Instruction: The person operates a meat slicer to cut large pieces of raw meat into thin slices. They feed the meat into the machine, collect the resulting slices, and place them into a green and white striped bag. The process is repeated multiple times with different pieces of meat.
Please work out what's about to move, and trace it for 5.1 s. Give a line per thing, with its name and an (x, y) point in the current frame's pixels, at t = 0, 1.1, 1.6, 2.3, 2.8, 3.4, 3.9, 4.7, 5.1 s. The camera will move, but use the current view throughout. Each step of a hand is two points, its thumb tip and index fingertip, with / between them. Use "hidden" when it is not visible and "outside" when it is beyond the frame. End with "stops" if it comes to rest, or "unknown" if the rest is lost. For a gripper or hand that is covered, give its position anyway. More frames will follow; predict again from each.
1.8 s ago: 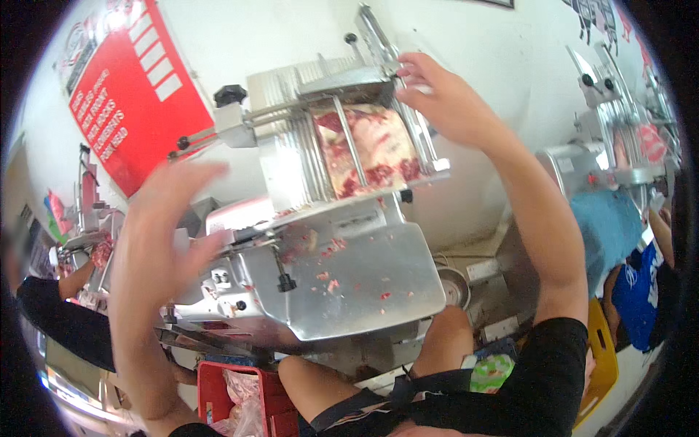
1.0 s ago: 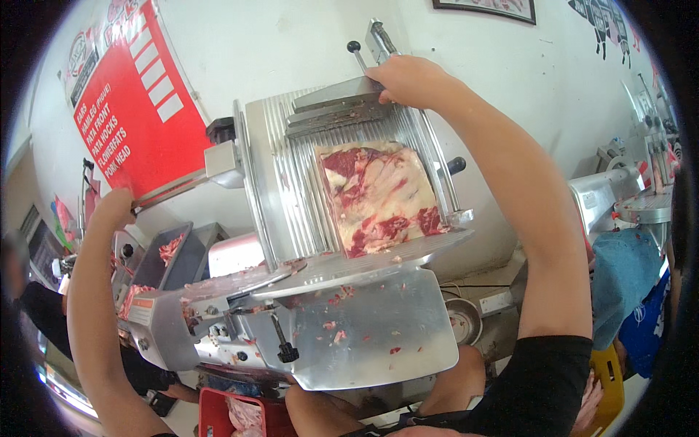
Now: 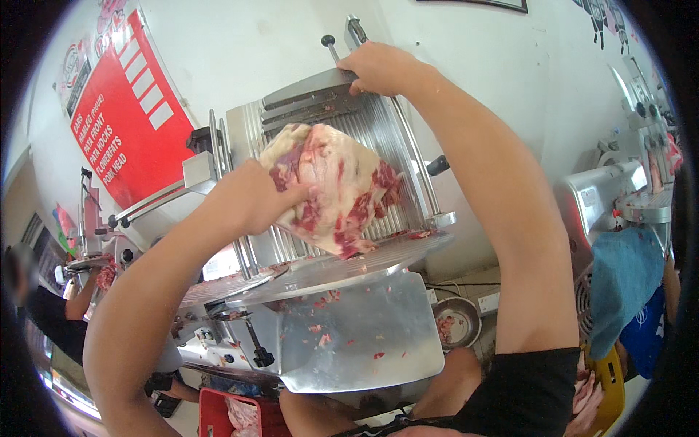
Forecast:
large block of raw meat: (331, 188) (351, 197) stops
metal meat press arm: (310, 93) (331, 103) (343, 128) (333, 133) stops
sliding side guide with knobbed rods: (150, 204) (150, 204) (175, 187) (121, 295) stops
stack of thin meat slices: hidden hidden hidden hidden hidden hidden (298, 290) (362, 317) (346, 322)
left hand: (310, 196)/(293, 166) (146, 154)/(148, 153) (138, 184)/(167, 187) (290, 272)/(299, 267) (296, 267)/(301, 264) (283, 270)/(285, 263) (281, 265)/(288, 261) (289, 266)/(295, 260) (288, 262)/(295, 260)
right hand: (358, 93)/(352, 76) (377, 104)/(365, 81) (398, 117)/(373, 73) (431, 303)/(431, 308) (447, 266)/(447, 268) (316, 337)/(306, 304) (309, 334)/(312, 322) (383, 300)/(378, 287) (346, 344)/(334, 317)

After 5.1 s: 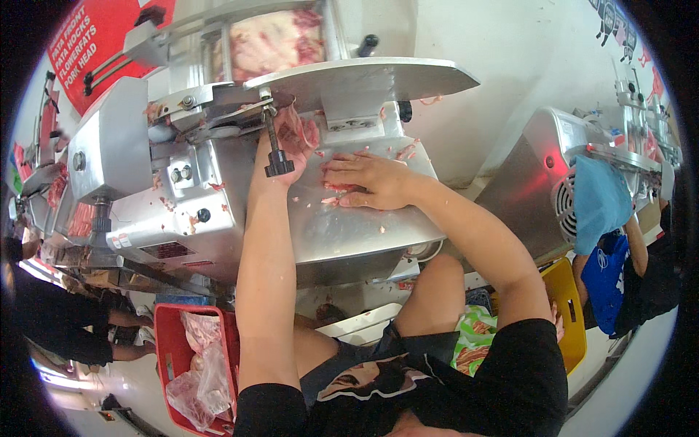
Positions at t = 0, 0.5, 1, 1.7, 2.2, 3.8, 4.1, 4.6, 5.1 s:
metal meat press arm: (262, 5) (262, 5) (262, 5) (262, 5) (357, 1) (249, 22) (220, 31) outside (242, 21)
stack of thin meat slices: (341, 184) (352, 170) (357, 174) (388, 154) (352, 172) stops
left hand: (282, 114)/(290, 112) (356, 132)/(363, 127) (283, 113)/(287, 109) (391, 158)/(387, 141) (280, 115)/(289, 112) (277, 125)/(289, 122) (325, 149)/(329, 144) (316, 125)/(308, 121) (286, 126)/(293, 125)
right hand: (344, 206)/(328, 177) (357, 150)/(359, 130) (424, 117)/(423, 109) (481, 29)/(473, 29) (308, 15)/(345, 5) (183, 39)/(226, 25) (157, 57)/(194, 39) outside (182, 26)/(225, 26)

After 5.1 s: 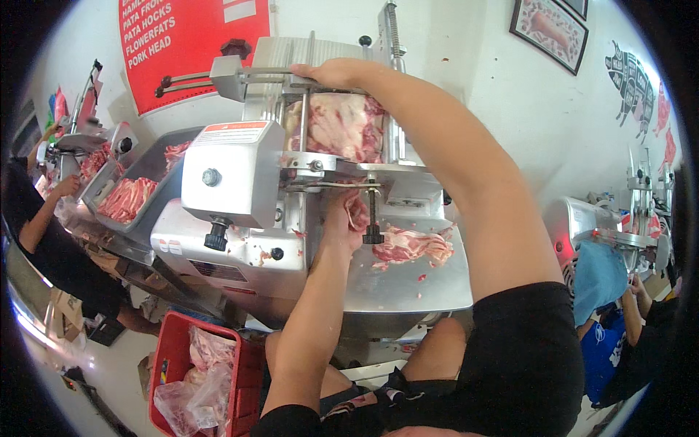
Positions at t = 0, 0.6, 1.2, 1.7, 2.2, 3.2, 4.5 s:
metal meat press arm: (332, 80) (397, 82) (348, 81) (325, 79) (428, 92) (426, 92) (431, 95)
left hand: (352, 189)/(357, 190) (412, 233)/(393, 214) (347, 182)/(359, 191) (424, 228)/(423, 222) (342, 175)/(359, 175) (419, 231)/(391, 209) (398, 218)/(377, 199)
right hand: (288, 70)/(317, 79) (365, 74)/(379, 77) (307, 76)/(340, 85) (279, 80)/(313, 82) (399, 83)/(424, 99) (397, 84)/(423, 100) (401, 87)/(425, 102)

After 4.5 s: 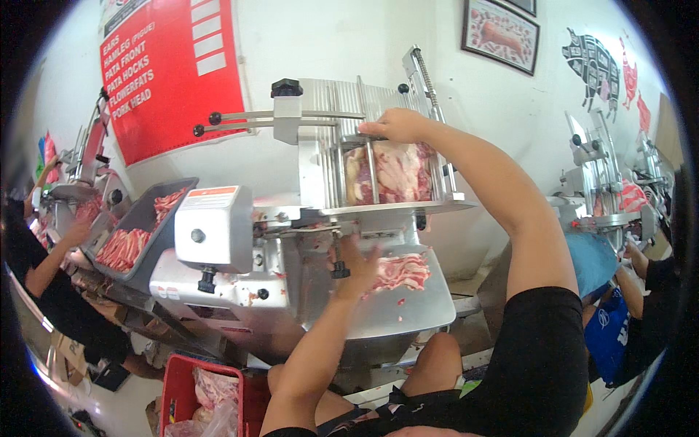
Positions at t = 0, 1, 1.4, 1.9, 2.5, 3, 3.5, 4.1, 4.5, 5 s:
metal meat press arm: (388, 131) (296, 136) (397, 141) (299, 146) (370, 146) (333, 147) (287, 144) (382, 142) (302, 143) (369, 137)
left hand: (374, 249)/(353, 234) (392, 259)/(389, 245) (308, 241)/(318, 229) (327, 269)/(340, 266) (384, 288)/(378, 281) (315, 261)/(324, 259) (387, 270)/(386, 268) (331, 237)/(335, 230) (330, 248)/(336, 243) (384, 272)/(372, 251)
right hand: (358, 130)/(385, 138) (255, 142)/(289, 139) (376, 134)/(398, 145) (268, 147)/(295, 152) (357, 143)/(375, 144) (310, 144)/(338, 146) (252, 153)/(281, 150) (360, 140)/(377, 144) (270, 150)/(284, 137) (393, 293)/(387, 264)

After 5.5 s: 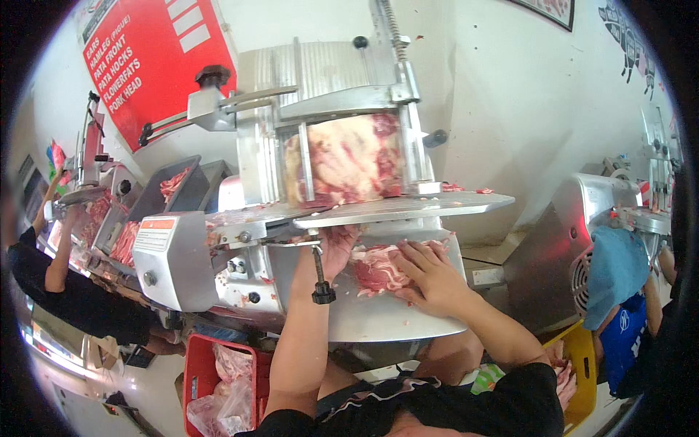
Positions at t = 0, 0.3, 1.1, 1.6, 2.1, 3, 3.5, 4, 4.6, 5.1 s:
stack of thin meat slices: (391, 268) (392, 269) (390, 268) (389, 269) (387, 279) (385, 297) (383, 304) (383, 273) (390, 263) (381, 257)
left hand: (316, 209)/(329, 203) (323, 229)/(330, 235) (327, 221)/(330, 213) (324, 238)/(332, 231) (373, 274)/(365, 254) (362, 277)/(355, 261) (330, 253)/(330, 242) (308, 228)/(328, 224) (370, 255)/(363, 239) (323, 202)/(333, 203)
right hand: (400, 294)/(396, 253) (403, 291)/(403, 251) (409, 269)/(413, 246) (408, 269)/(410, 245) (414, 282)/(414, 267) (405, 290)/(401, 276) (421, 278)/(421, 267) (423, 264)/(427, 238) (426, 252)/(429, 232) (388, 282)/(384, 249)

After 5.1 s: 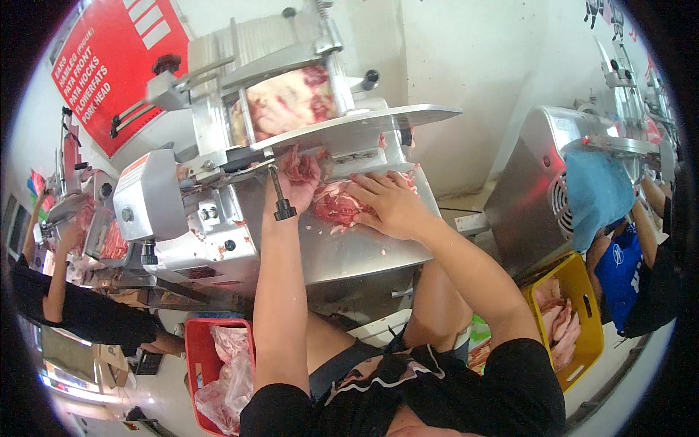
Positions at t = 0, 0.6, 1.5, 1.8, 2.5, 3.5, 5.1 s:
stack of thin meat slices: (352, 201) (356, 197) (354, 200) (358, 199) (412, 203) (491, 336) (515, 350)
green and white striped bag: (479, 341) (479, 341) (479, 341) (479, 341) (479, 341) (501, 349) (496, 364)
left hand: (287, 153)/(296, 152) (345, 177)/(344, 165) (278, 180)/(285, 170) (335, 188)/(333, 167) (411, 212)/(392, 188) (508, 305)/(506, 312) (504, 328)/(513, 318)
right hand: (358, 218)/(349, 186) (355, 173)/(352, 159) (406, 213)/(404, 209) (405, 210)/(406, 205) (450, 214)/(436, 207) (487, 345)/(494, 338) (490, 422)/(497, 411)

